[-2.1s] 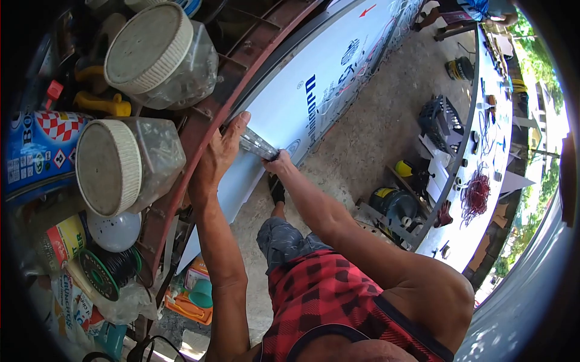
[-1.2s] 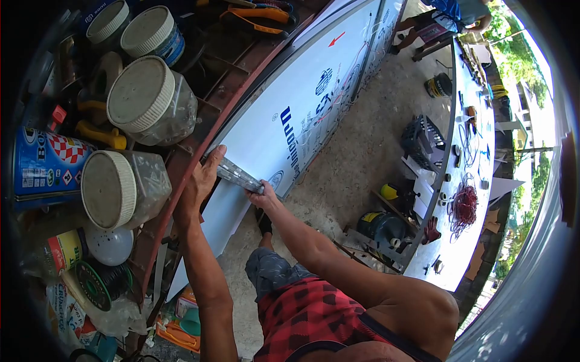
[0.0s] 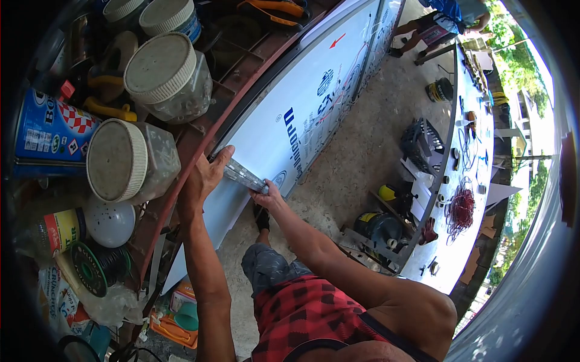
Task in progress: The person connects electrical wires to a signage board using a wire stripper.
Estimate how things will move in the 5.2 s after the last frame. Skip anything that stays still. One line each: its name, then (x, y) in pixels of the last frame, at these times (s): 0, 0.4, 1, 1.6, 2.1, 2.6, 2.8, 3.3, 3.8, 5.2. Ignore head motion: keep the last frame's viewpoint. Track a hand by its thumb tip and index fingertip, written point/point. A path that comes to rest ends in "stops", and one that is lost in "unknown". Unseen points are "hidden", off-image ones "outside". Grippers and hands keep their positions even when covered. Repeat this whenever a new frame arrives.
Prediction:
white aluminum composite signage board: (319, 100) (317, 105) (316, 111) (340, 128) (297, 96) stops
left hand: (233, 149)/(209, 138) (235, 157)/(214, 147) (240, 162)/(217, 143) (225, 178)/(208, 170) (258, 213)/(252, 210) (322, 214)/(317, 214) (307, 192)/(307, 194) (328, 193)/(326, 193) (347, 180)/(345, 182) (374, 119)/(372, 120)
right hand: (265, 177)/(254, 180) (267, 183)/(259, 183) (274, 189)/(262, 201) (357, 234)/(353, 236) (377, 222)/(372, 224) (385, 211)/(380, 213) (392, 199)/(388, 202) (395, 173)/(390, 176) (403, 150)/(398, 152) (388, 99)/(386, 101)

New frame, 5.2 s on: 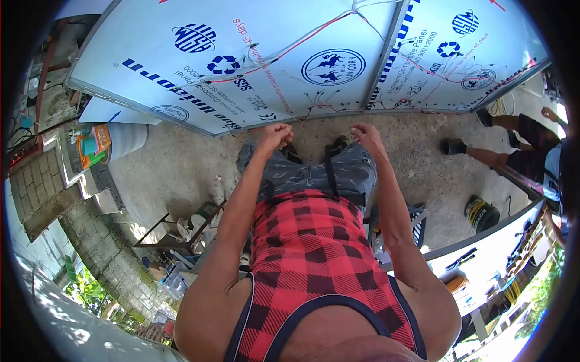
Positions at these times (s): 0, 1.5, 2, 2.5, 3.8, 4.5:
short thin white wire: hidden (292, 64) (297, 69) (309, 77) (302, 70) (303, 73)
left hand: (288, 128)/(291, 128) (293, 61)/(295, 59) (297, 67)/(300, 64) (311, 80)/(308, 74) (300, 71)/(299, 69) (303, 72)/(302, 71)
right hand: (352, 128)/(351, 128) (306, 50)/(307, 53) (310, 60)/(308, 60) (314, 77)/(314, 74) (305, 71)/(305, 69) (305, 75)/(307, 70)

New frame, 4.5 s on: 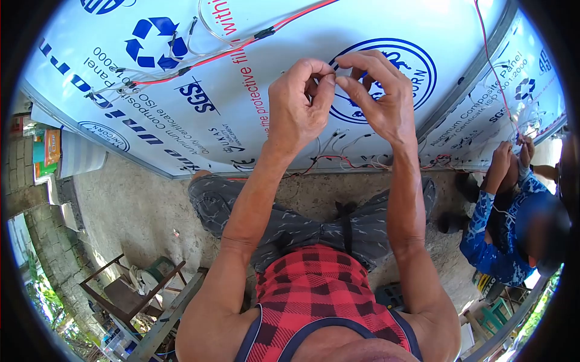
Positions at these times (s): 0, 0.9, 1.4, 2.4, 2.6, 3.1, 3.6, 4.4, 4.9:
short thin white wire: (332, 76) (337, 85) (333, 93) (301, 91) (302, 90) (309, 77) (309, 57) (320, 53) (317, 50)
red and black wire: (299, 15) (299, 15) (299, 15) (202, 59) (193, 63) (346, 9) (340, 10) (326, 17) (317, 14)
left hand: (331, 75)/(328, 72) (329, 85)/(327, 84) (328, 85)/(327, 86) (341, 0)/outside (348, 2)/outside (346, 4)/outside (345, 6)/(346, 1) (335, 21)/(340, 14) (328, 18)/(333, 13)
right hand: (340, 80)/(346, 68) (347, 93)/(352, 88) (344, 97)/(351, 83) (323, 103)/(333, 83) (328, 116)/(329, 100) (340, 83)/(342, 75) (339, 22)/(340, 20) (351, 27)/(360, 20) (361, 46)/(369, 34)

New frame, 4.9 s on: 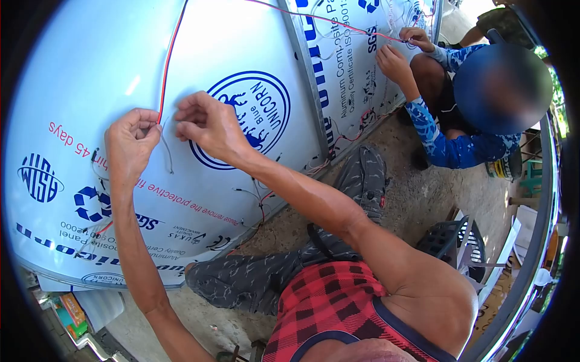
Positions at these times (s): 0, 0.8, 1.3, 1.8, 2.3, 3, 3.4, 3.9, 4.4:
short thin white wire: (167, 149) (167, 150) (169, 150) (167, 151) (179, 178) stops
right hand: (182, 125)/(183, 111) (364, 63)/(358, 59) (389, 40)/(391, 31) (381, 63)/(374, 54) (191, 105)/(188, 99) (160, 119)/(164, 120) stops

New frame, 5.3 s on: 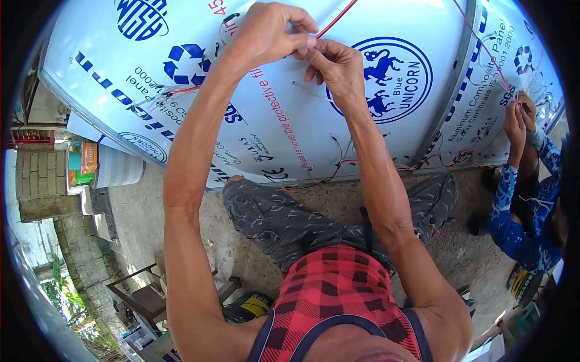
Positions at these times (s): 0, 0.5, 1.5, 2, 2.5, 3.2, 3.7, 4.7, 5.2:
red and black wire: (317, 37) (307, 42) (310, 33) (322, 31) (323, 25) (323, 17) (342, 3) stops
left hand: (315, 38)/(315, 34) (288, 43)/(288, 40) (295, 31)/(299, 28) (309, 31)/(312, 28) (305, 26)/(307, 23) (309, 19)/(308, 13) (255, 0)/outside (358, 148)/(354, 149) (456, 274)/(442, 264)
right hand: (303, 49)/(301, 53) (305, 52)/(306, 57) (316, 40)/(312, 43) (319, 36)/(317, 44) (323, 30)/(319, 36) (334, 31)/(326, 40) (490, 49)/(468, 46) unknown

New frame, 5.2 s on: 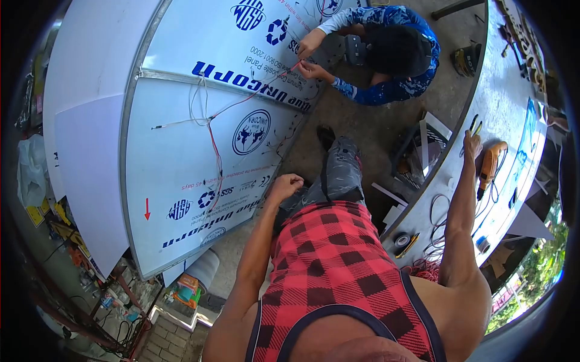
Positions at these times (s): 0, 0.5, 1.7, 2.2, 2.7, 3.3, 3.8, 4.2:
yellow-handled wire stripper: (473, 134) (361, 148) (274, 154) (273, 148) (272, 157) (257, 164) (251, 163) (252, 163)
left hand: (302, 183)/(302, 181) (308, 213)/(311, 208) (272, 157)/(273, 156) (274, 148)/(271, 146) (271, 156)/(266, 154) (242, 170)/(236, 167) (247, 168)/(244, 165) (247, 170)/(245, 167)
right hand: (465, 130)/(473, 138) (378, 146)/(365, 129) (282, 153)/(282, 130) (305, 78)/(301, 66) (279, 159)/(271, 153) (260, 168)/(260, 164) (256, 163)/(256, 168) (257, 166)/(254, 167)

